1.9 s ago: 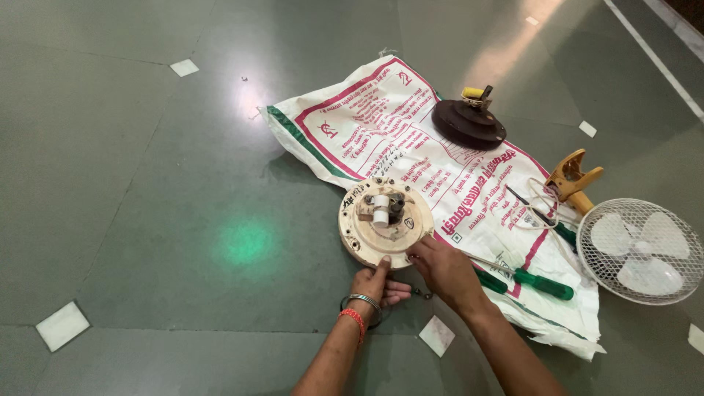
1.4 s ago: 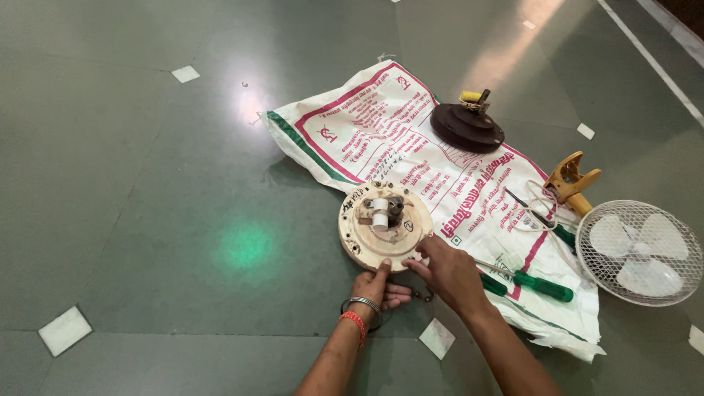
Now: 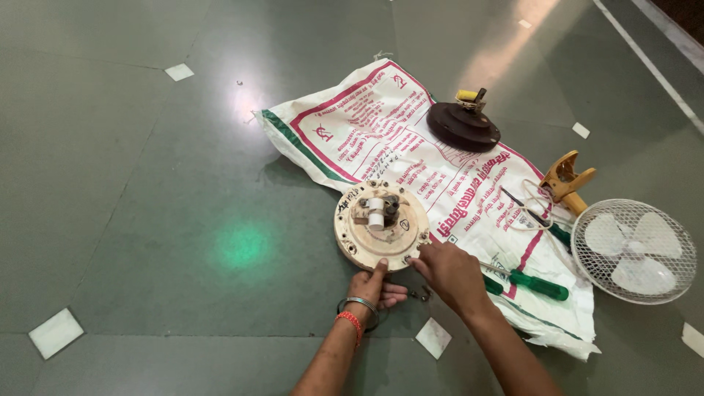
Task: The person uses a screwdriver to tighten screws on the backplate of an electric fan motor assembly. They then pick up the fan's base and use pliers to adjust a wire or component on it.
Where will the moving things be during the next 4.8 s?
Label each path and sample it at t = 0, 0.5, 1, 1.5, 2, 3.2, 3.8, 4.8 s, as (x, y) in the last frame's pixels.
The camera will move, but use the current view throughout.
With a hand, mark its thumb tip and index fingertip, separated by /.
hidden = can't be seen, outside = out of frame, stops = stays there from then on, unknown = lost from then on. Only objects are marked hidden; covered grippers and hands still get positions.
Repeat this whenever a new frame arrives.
right hand: (414, 264)/(425, 262) (405, 256)/(421, 261) (406, 259)/(424, 264) (408, 258)/(424, 262) (408, 260)/(419, 252) (407, 256)/(424, 266) (406, 261)/(414, 252) (406, 260)/(414, 255)

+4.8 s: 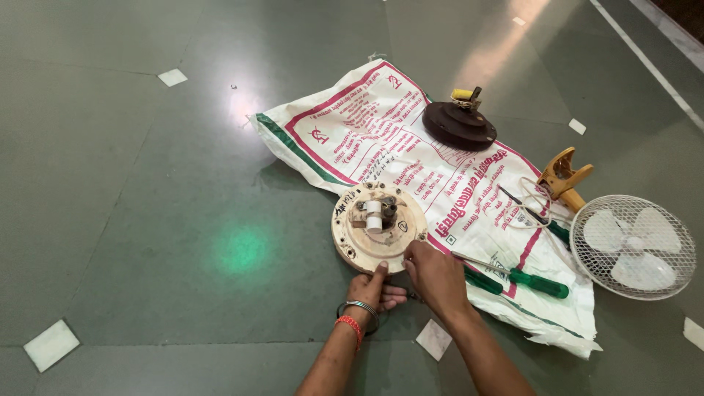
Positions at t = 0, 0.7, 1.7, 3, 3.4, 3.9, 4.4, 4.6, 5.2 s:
short dark green screwdriver: (484, 283) (484, 283) (484, 283) (464, 270) (482, 251) (453, 255) (435, 249) stops
right hand: (402, 260)/(410, 255) (401, 258)/(414, 256) (404, 263)/(411, 253) (466, 278)/(471, 265) (487, 262)/(492, 251) (476, 256)/(465, 245) (463, 248)/(451, 236) stops

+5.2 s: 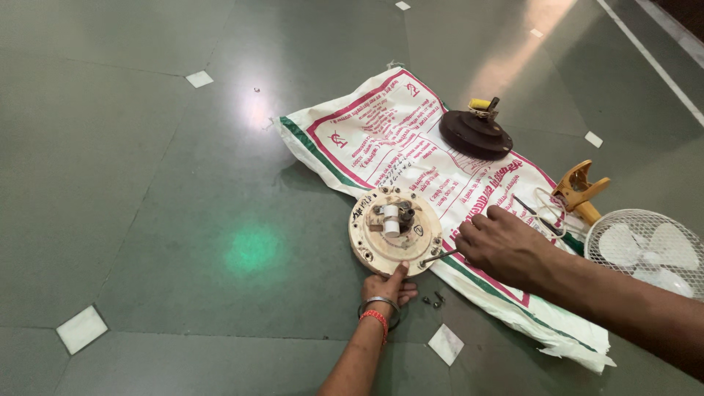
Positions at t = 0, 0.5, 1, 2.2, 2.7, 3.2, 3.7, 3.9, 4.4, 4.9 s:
short dark green screwdriver: (455, 252) (453, 253) (451, 250) (447, 264) (445, 259) (450, 258) (494, 252) (498, 265) (500, 276) (503, 288)
small metal screw: (422, 264) (423, 263) (421, 262) (423, 265) (423, 257) (427, 257) (443, 255) stops
left hand: (405, 261)/(405, 278) (406, 260)/(406, 279) (405, 260)/(405, 278) (401, 262)/(402, 276) (401, 262)/(400, 274) (400, 264)/(397, 273) (389, 256)/(398, 272) (382, 256)/(392, 266) (405, 267)/(409, 285) (384, 259)/(388, 268)
right hand: (481, 252)/(477, 241) (477, 253)/(475, 244) (474, 251)/(470, 239) (460, 271)/(449, 248) (466, 266)/(471, 261) (464, 264)/(470, 262) (502, 263)/(507, 255) (497, 269)/(503, 265) (465, 283)/(466, 271) (447, 304)/(441, 293)

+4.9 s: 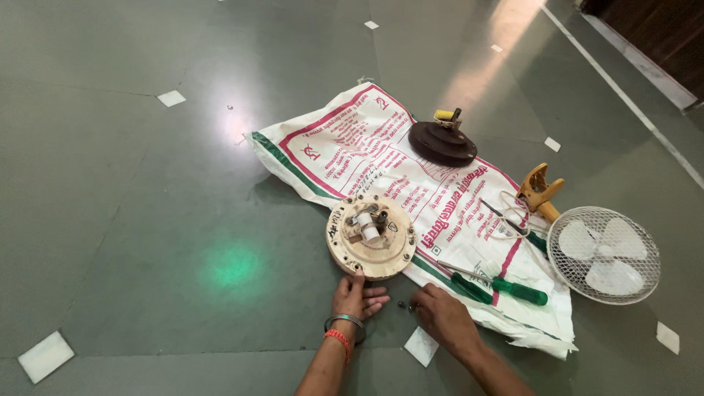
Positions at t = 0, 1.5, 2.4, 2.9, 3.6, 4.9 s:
small dark metal screw: (414, 305) (380, 275) hidden hidden hidden hidden
left hand: (359, 271)/(363, 280) (374, 285)/(378, 280) stops
right hand: (419, 312)/(413, 301) (381, 275)/(378, 259) (381, 277)/(378, 262) (381, 275)/(377, 266) (386, 278)/(381, 271) (380, 281)/(383, 272)

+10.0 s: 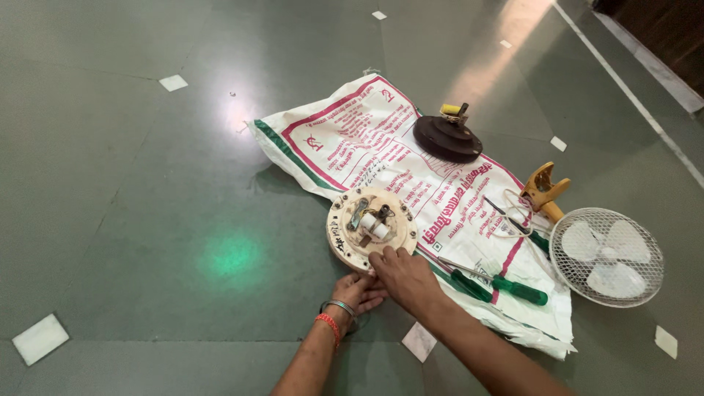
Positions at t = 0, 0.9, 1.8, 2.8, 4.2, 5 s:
left hand: (372, 272)/(376, 277) (362, 262)/(380, 274) (363, 262)/(382, 273) (369, 265)/(387, 278) (369, 264)/(386, 279) (361, 259)/(382, 274)
right hand: (382, 276)/(381, 259) (388, 273)/(388, 256) (385, 269)/(390, 265) (395, 276)/(396, 268) stops

